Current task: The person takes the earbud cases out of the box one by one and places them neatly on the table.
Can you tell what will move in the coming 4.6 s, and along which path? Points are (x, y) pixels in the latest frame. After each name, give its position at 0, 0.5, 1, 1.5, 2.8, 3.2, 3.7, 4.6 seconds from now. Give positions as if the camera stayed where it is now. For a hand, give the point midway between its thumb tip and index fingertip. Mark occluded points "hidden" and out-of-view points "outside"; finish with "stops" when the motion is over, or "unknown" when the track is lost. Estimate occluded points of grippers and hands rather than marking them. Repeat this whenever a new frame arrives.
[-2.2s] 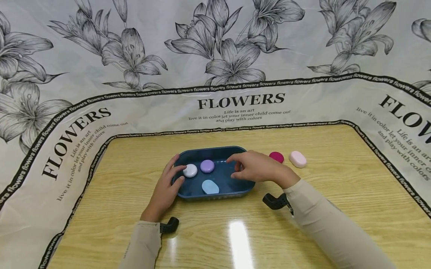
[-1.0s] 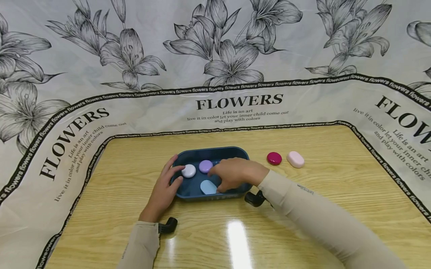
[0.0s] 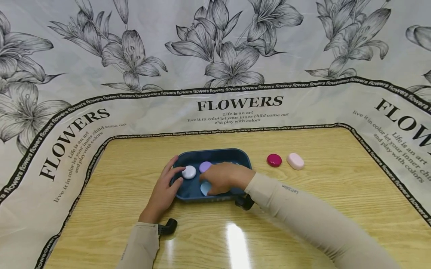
light blue earbud case: (207, 189) (206, 189) (206, 189) (208, 187) (211, 182) (212, 178) (216, 174) (230, 169)
right hand: (210, 189) (210, 190) (210, 190) (211, 189) (213, 181) (213, 178) (218, 172) (232, 167)

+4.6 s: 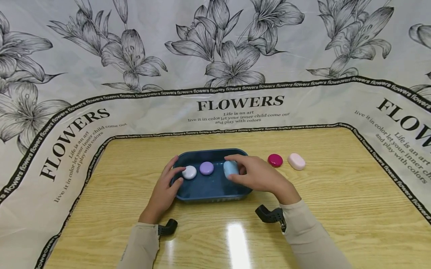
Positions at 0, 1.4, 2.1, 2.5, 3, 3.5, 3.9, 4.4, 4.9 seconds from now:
light blue earbud case: (230, 169) (262, 164) (276, 163) (281, 162) (286, 164) (289, 167) (291, 169) (292, 170) (295, 171)
right hand: (232, 167) (264, 161) (279, 160) (284, 159) (289, 161) (291, 164) (293, 167) (293, 166) (296, 167)

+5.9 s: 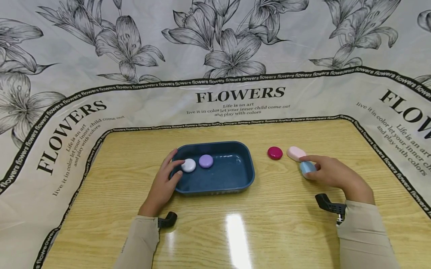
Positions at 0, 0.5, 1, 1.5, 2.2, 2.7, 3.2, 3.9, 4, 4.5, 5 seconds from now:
right hand: (307, 167) (309, 169) (313, 160) (312, 155) (282, 152) (265, 150) (255, 150) (246, 151) (244, 152) (235, 156) (227, 157)

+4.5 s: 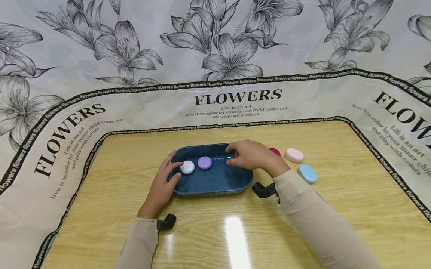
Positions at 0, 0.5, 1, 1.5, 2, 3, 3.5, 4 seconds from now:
right hand: (233, 157) (225, 158) (217, 158) (209, 160) (208, 161) stops

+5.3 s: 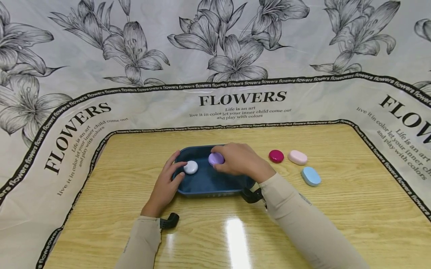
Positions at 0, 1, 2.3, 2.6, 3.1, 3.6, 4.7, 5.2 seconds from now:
round purple earbud case: (215, 159) (226, 156) (250, 153) (259, 153) (272, 156) (277, 164) (280, 171) (280, 171)
right hand: (219, 159) (229, 155) (254, 152) (264, 152) (276, 155) (281, 164) (283, 170) (283, 171)

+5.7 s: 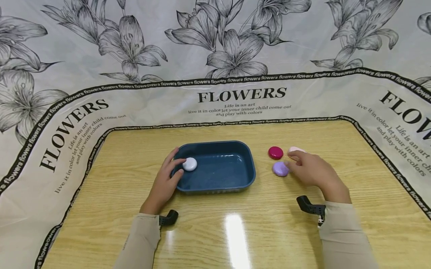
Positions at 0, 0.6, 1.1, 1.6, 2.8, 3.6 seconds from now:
right hand: (291, 157) (308, 151) (293, 151) (267, 154) (242, 151) (230, 155)

